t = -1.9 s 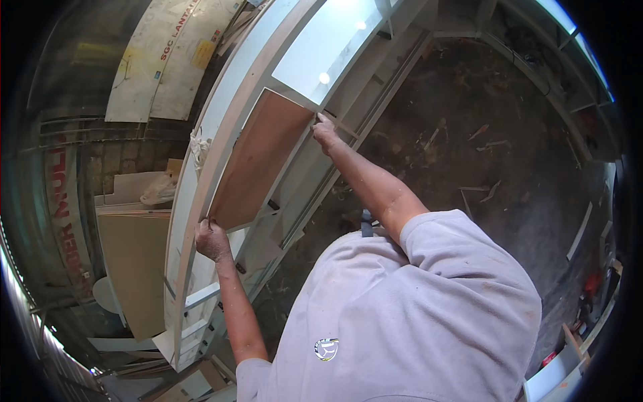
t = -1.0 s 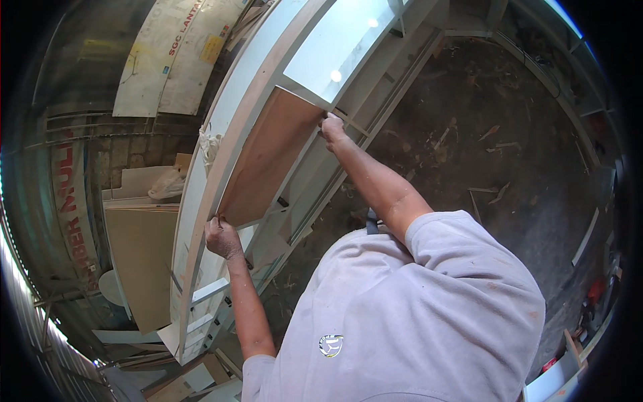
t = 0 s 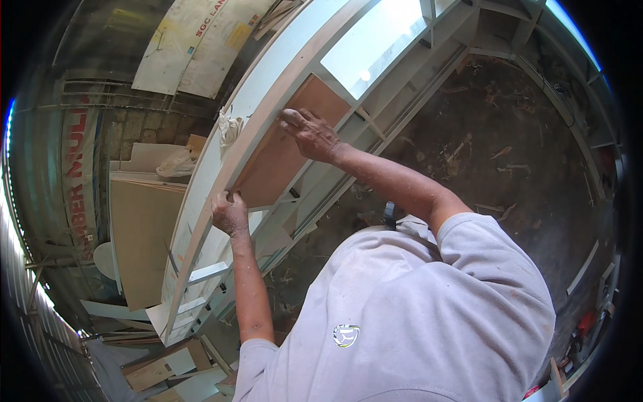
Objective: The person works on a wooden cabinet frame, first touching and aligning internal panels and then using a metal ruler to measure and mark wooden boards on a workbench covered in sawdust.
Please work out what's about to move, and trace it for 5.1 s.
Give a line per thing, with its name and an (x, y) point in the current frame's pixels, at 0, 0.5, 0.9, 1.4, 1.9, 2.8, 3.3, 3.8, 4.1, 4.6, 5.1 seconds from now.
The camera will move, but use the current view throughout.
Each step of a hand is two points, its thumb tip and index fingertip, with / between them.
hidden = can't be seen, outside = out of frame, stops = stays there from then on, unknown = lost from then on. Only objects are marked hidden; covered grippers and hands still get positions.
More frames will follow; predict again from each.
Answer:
brown rectangular plywood panel: (284, 149) (274, 160) (273, 165) (281, 165) (277, 161) (288, 149) stops
left hand: (235, 193)/(229, 196) (239, 183)/(234, 164) (245, 176)/(241, 160) (251, 172)/(247, 155) (245, 170)/(242, 152) (242, 171)/(242, 155) (236, 182)/(237, 166) (236, 185)/(235, 170) (235, 186)/(234, 172) (237, 183)/(235, 170) (245, 175)/(245, 155)
right hand: (297, 135)/(281, 122) (300, 130)/(281, 118) (311, 152)/(306, 137) (295, 203)/(294, 199) (267, 211)/(274, 196) (307, 204)/(313, 195) (403, 236)/(407, 235) (425, 222)/(425, 219) (426, 233)/(426, 230) (438, 229)/(437, 227) (437, 249)/(436, 250)

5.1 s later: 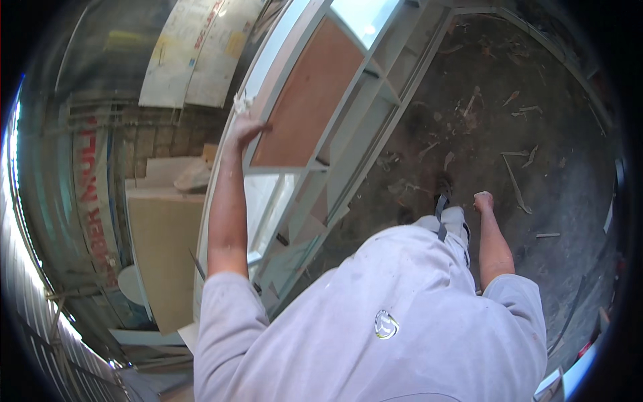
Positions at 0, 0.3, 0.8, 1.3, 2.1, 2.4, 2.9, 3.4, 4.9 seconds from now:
brown rectangular plywood panel: (306, 95) (305, 103) (301, 108) (304, 108) (305, 105) (305, 103) stops
right hand: (478, 195)/(477, 198) (471, 227)/(473, 229) (469, 243)/(468, 246) (471, 235)/(469, 238) (471, 235)/(468, 240) (468, 233)/(466, 238) (470, 231)/(467, 234) (475, 225)/(473, 229) (330, 70)/(316, 59)

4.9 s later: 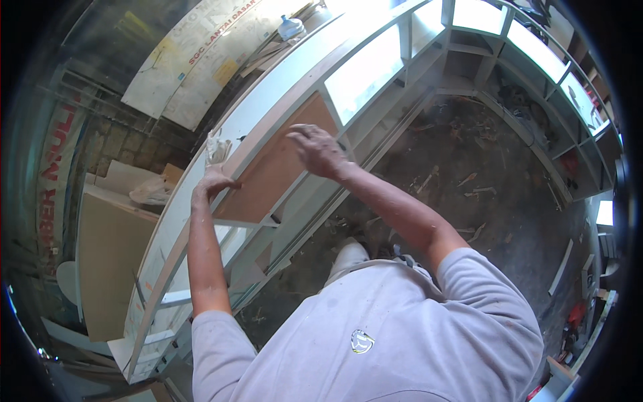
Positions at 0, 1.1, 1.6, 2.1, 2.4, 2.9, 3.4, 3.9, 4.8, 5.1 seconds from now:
brown rectangular plywood panel: (273, 166) (325, 153) (381, 60) (375, 63) (374, 65) (376, 59) (382, 58) (383, 53) (373, 61) (370, 64)
left hand: (238, 188)/(237, 171) (273, 207)/(267, 197) (356, 76)/(351, 74) (353, 72)/(346, 69) (354, 72)/(347, 70) (351, 72)/(343, 69) (348, 72)/(339, 69) (349, 68)/(333, 47) (348, 66)/(332, 60) (345, 67)/(332, 62)
right hand: (301, 149)/(292, 136) (318, 157)/(310, 149) (385, 52)/(384, 42) (381, 50)/(380, 41) (379, 47)/(380, 42) (389, 26)/(386, 23) (402, 28)/(396, 27) (400, 28)/(397, 29) (398, 34)/(394, 34) (417, 66)/(415, 66)

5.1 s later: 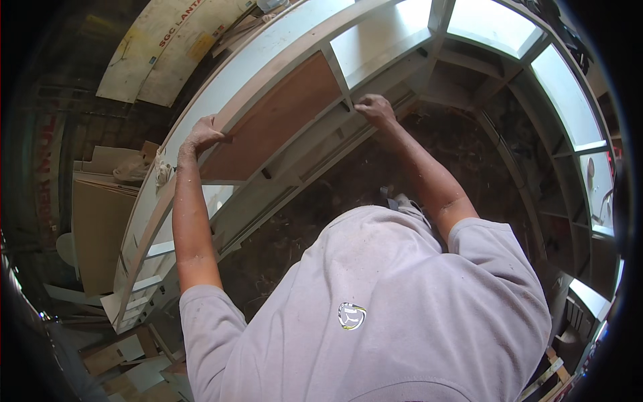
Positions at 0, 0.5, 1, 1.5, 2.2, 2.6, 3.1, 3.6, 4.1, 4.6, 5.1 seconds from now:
brown rectangular plywood panel: (275, 119) (269, 125) (267, 130) (273, 125) (259, 135) (261, 133) (268, 124) (276, 120) (265, 127) (276, 114) (262, 131)
left hand: (230, 140)/(226, 123) (232, 137)/(227, 123) (238, 129)/(229, 110) (243, 121)/(236, 104) (234, 133)/(229, 116) (236, 133)/(230, 117) (236, 132)/(233, 118) (229, 132)/(228, 118) (223, 147)/(220, 133) (229, 138)/(224, 124) (225, 148)/(220, 135)
right hand: (357, 107)/(359, 104) (409, 213)/(413, 213) (400, 244)/(401, 244) (378, 227)/(378, 228) (242, 186)/(245, 174) (239, 187)/(244, 176) (240, 188)/(244, 174) (302, 135)/(316, 124) (304, 119)/(309, 110) (324, 131)/(329, 121) (403, 181)/(403, 180)

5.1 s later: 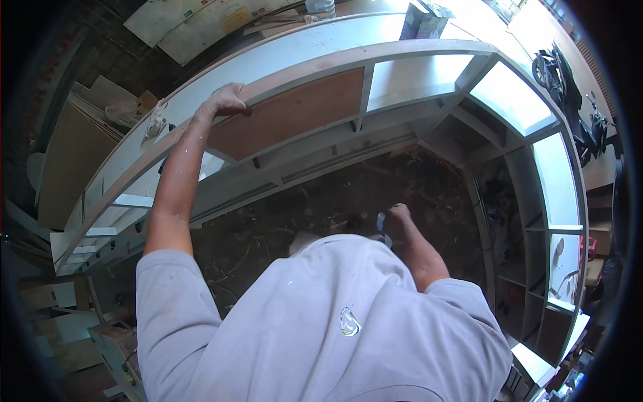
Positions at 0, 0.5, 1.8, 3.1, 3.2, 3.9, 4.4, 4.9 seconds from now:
brown rectangular plywood panel: (288, 113) (296, 108) (274, 117) (301, 101) (307, 109) (298, 106) (302, 108) (304, 105)
left hand: (246, 113)/(246, 99) (262, 101)/(263, 88) (263, 98)/(268, 86) (275, 90)/(271, 85) (288, 99)/(285, 87) (271, 100)/(270, 81) (262, 99)/(263, 84) (254, 105)/(257, 90)
right hand: (390, 211)/(390, 210) (389, 289)/(390, 290) (370, 308)/(368, 306) (392, 314)/(393, 314) (396, 317)/(396, 317) (387, 306)/(388, 304) (376, 301)/(375, 299) (397, 261)/(398, 260)

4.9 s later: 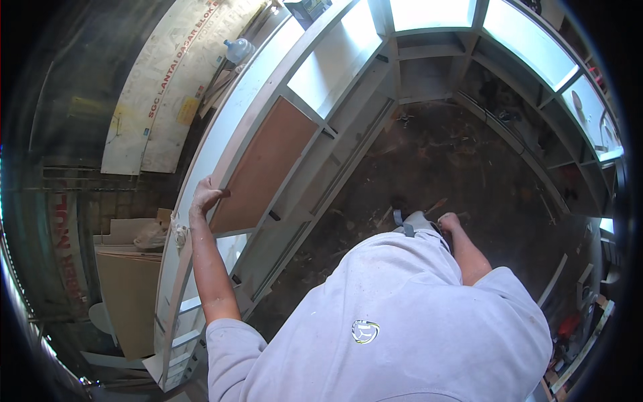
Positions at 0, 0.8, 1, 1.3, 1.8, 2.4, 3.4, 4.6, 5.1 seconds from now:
brown rectangular plywood panel: (263, 166) (262, 168) (263, 165) (263, 166) (264, 165) (263, 165) (278, 208) (243, 316) (236, 334)
left hand: (227, 194)/(222, 180) (227, 200)/(222, 187) (228, 198)/(222, 184) (226, 198)/(220, 186) (228, 195)/(220, 183) (232, 193)/(225, 184) (340, 300)/(344, 301) (340, 350)/(351, 346) (271, 381)/(269, 373)
right hand: (439, 224)/(441, 222) (443, 189)/(442, 190) (446, 185)/(445, 186) (449, 184)/(449, 185) (447, 188)/(447, 187) (321, 141)/(309, 134) (296, 176)/(286, 171) (237, 307)/(234, 301) (235, 327)/(232, 320)

